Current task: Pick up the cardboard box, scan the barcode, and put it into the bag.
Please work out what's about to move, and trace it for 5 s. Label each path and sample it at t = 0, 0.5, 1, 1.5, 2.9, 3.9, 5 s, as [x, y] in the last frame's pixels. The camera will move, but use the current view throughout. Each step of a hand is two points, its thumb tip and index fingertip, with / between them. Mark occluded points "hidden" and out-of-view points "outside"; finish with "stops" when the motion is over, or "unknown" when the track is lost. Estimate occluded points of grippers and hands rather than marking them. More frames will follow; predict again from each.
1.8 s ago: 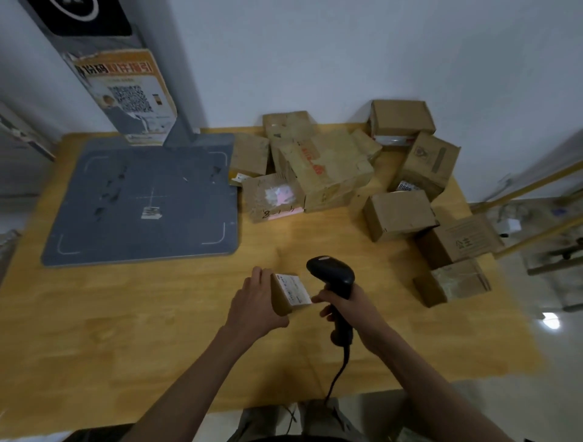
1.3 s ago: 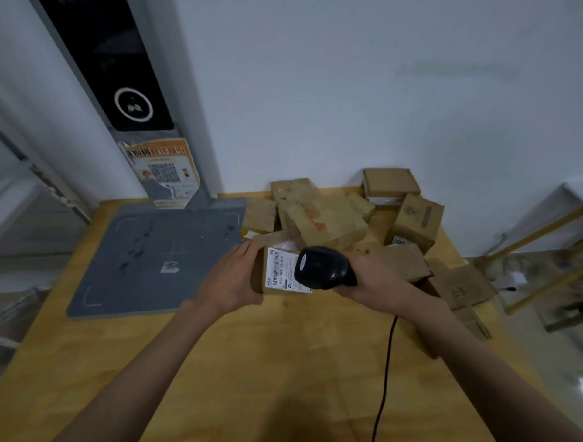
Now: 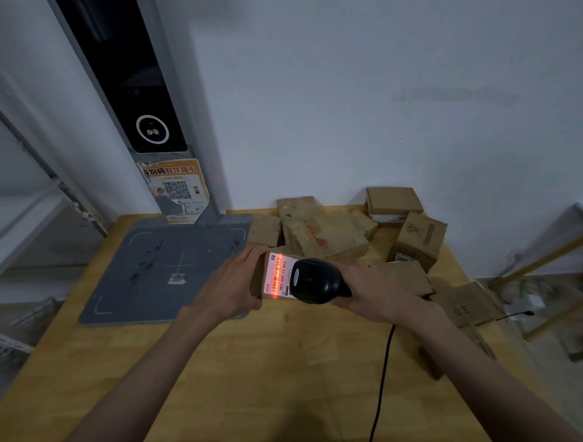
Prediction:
black barcode scanner: [319, 281] [340, 293] [406, 330] outside outside outside [360, 239]
small cardboard box with white label: [278, 276] [297, 291] [355, 328] [437, 433] outside hidden hidden
left hand: [267, 304]/[271, 250] [279, 320]/[286, 265] [328, 356]/[335, 292] [398, 438]/[428, 376] outside outside/[455, 408] [294, 275]/[290, 251]
right hand: [325, 295]/[311, 265] [350, 309]/[333, 280] [398, 348]/[395, 322] outside outside outside [348, 246]/[348, 246]

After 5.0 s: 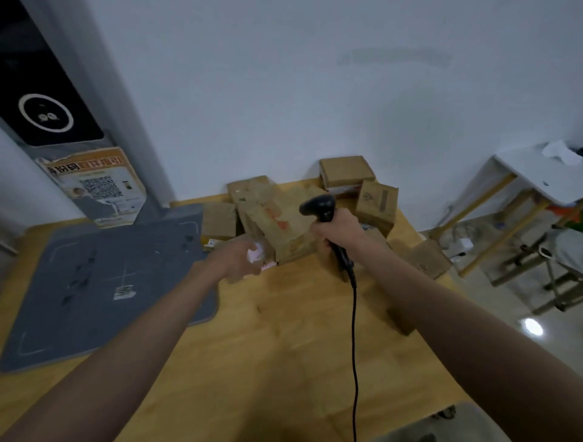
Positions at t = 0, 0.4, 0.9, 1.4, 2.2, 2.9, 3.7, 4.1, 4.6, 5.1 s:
black barcode scanner: [328, 221] [333, 212] [329, 218] [341, 260] [338, 401] [329, 327] [310, 351] [290, 364] [299, 335] [284, 344]
flat cardboard box with red-printed tape: [286, 223] [286, 223] [285, 219] [281, 257] [282, 370] [277, 360] [253, 334] [238, 329] [242, 345] [243, 352]
left hand: [262, 269]/[254, 243] [273, 242]/[271, 232] [286, 237]/[269, 230] [276, 292]/[254, 274] [263, 404]/[244, 384] [260, 338]/[239, 326] [238, 300]/[217, 296] [256, 339]/[206, 324] [228, 371]/[202, 339] [223, 379]/[205, 340]
right hand: [316, 230]/[317, 230] [321, 215]/[323, 214] [321, 226]/[318, 221] [329, 274]/[325, 261] [330, 419]/[328, 406] [315, 333]/[314, 328] [294, 357]/[293, 354] [271, 375]/[269, 370] [302, 357]/[300, 348] [302, 357]/[288, 344]

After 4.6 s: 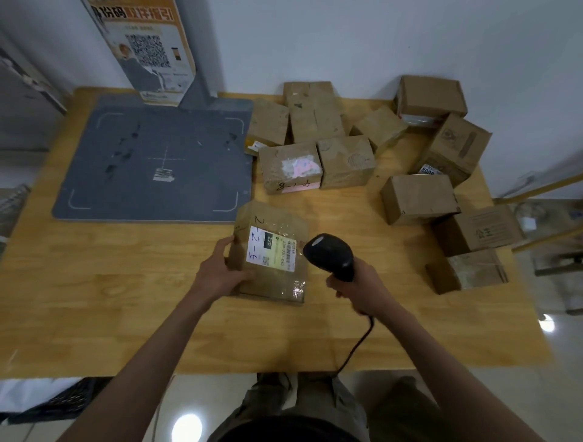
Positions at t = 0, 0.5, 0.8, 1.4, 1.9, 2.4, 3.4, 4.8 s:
black barcode scanner: [333, 260] [315, 264] [314, 266] [318, 279] [408, 337] outside outside outside
flat cardboard box with red-printed tape: [271, 253] [271, 260] [271, 262] [268, 275] [342, 307] outside outside hidden
left hand: [255, 273]/[235, 236] [249, 277]/[237, 239] [247, 277]/[236, 241] [244, 293]/[233, 254] [308, 317]/[310, 271] [456, 439]/[466, 387] outside [484, 422]/[487, 391]
right hand: [332, 281]/[332, 272] [330, 281]/[318, 265] [329, 280]/[317, 266] [334, 298]/[322, 280] [394, 356]/[396, 334] outside outside outside

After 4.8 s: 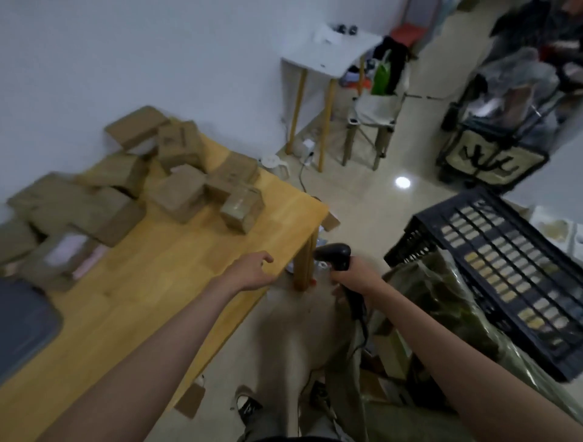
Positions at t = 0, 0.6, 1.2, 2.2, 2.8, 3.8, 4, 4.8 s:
black barcode scanner: [340, 264] [171, 251] [46, 227] [78, 236] [92, 243] [160, 292] [160, 288] [167, 273]
cardboard box with pink torn label: [64, 258] [64, 258] [64, 258] [58, 259] [77, 273] [138, 318] [146, 320] [147, 309]
left hand: [273, 277]/[272, 260] [108, 302]/[105, 284] [26, 303]/[17, 293] [58, 269]/[34, 266] [72, 294]/[46, 281] [117, 345]/[95, 332] [128, 340]/[97, 325] [118, 327]/[107, 314]
right hand: [332, 277]/[331, 275] [163, 267]/[167, 263] [39, 244]/[43, 238] [74, 249]/[73, 247] [83, 256]/[89, 256] [156, 310]/[150, 305] [159, 304]/[160, 304] [157, 288]/[158, 286]

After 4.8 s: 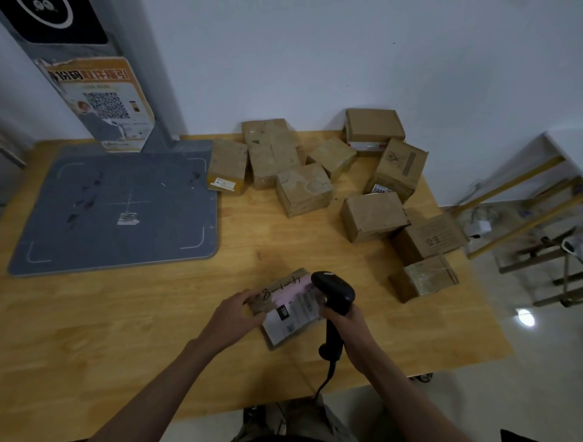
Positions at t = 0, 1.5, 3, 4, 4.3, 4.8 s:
black barcode scanner: [335, 303] [295, 299] outside outside outside outside
cardboard box with pink torn label: [287, 307] [251, 293] outside outside outside hidden
left hand: [266, 313]/[261, 289] [226, 313]/[239, 254] outside outside outside outside
right hand: [319, 311]/[318, 307] [307, 319]/[296, 290] outside outside outside outside

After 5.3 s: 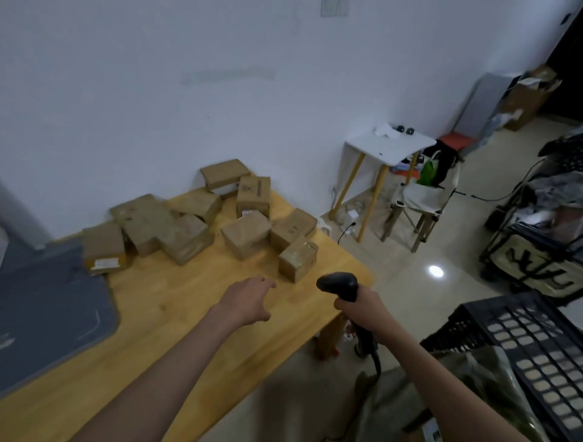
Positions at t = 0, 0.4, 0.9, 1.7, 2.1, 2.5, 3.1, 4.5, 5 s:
black barcode scanner: [345, 294] [333, 258] [331, 236] [323, 243] [318, 199] [304, 159] [308, 163] [304, 175] [300, 179]
small cardboard box with clear tape: [298, 259] [298, 259] [300, 255] [295, 266] [272, 224] [260, 194] [267, 181] [248, 176] [243, 181]
left hand: [272, 311]/[278, 279] [274, 279]/[275, 255] [299, 257]/[285, 241] [302, 266]/[286, 252] [284, 235]/[261, 210] [257, 168]/[235, 166] [276, 187]/[271, 135] [250, 175]/[249, 139] [242, 182]/[242, 145]
right hand: [339, 306]/[340, 303] [324, 263]/[325, 256] [325, 240]/[327, 239] [318, 247]/[317, 244] [308, 199]/[305, 199] [294, 163]/[287, 151] [299, 166]/[291, 167] [310, 186]/[301, 170] [307, 190]/[299, 176]

